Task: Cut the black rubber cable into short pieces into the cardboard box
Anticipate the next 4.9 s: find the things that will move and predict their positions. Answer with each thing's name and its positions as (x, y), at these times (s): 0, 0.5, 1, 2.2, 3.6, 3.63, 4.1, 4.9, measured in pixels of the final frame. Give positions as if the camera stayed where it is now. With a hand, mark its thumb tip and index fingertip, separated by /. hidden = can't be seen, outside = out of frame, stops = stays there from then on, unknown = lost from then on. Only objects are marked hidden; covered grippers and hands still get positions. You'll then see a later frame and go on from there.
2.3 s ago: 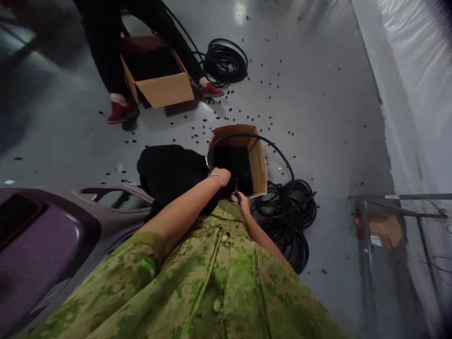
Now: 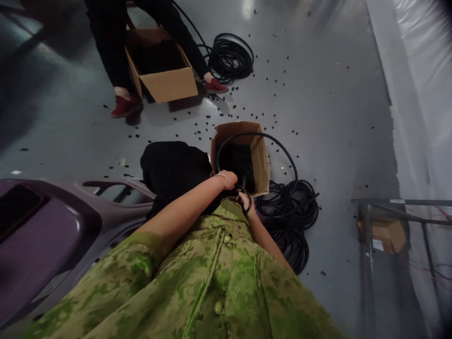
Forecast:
left hand: (232, 189)/(233, 187) (233, 192)/(235, 191) (236, 189)/(236, 188) (234, 178)/(233, 179) (231, 182)/(231, 183) (231, 183)/(231, 183) (228, 184)/(231, 182) (226, 183)/(226, 179)

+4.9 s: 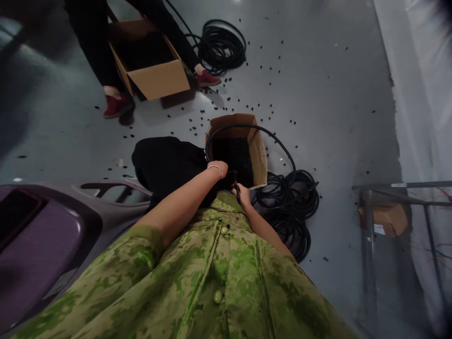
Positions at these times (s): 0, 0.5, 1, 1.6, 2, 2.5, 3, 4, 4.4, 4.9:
left hand: (224, 177)/(223, 173) (223, 175)/(223, 172) (225, 180)/(227, 177) (228, 171)/(227, 171) stops
right hand: (233, 190)/(230, 187) (232, 189)/(230, 186) (233, 185)/(232, 188) (236, 186)/(234, 186) (233, 185)/(233, 185) (232, 183)/(232, 184) (233, 180)/(233, 186) (230, 181)/(231, 186) (233, 180)/(233, 184) (233, 178)/(233, 185)

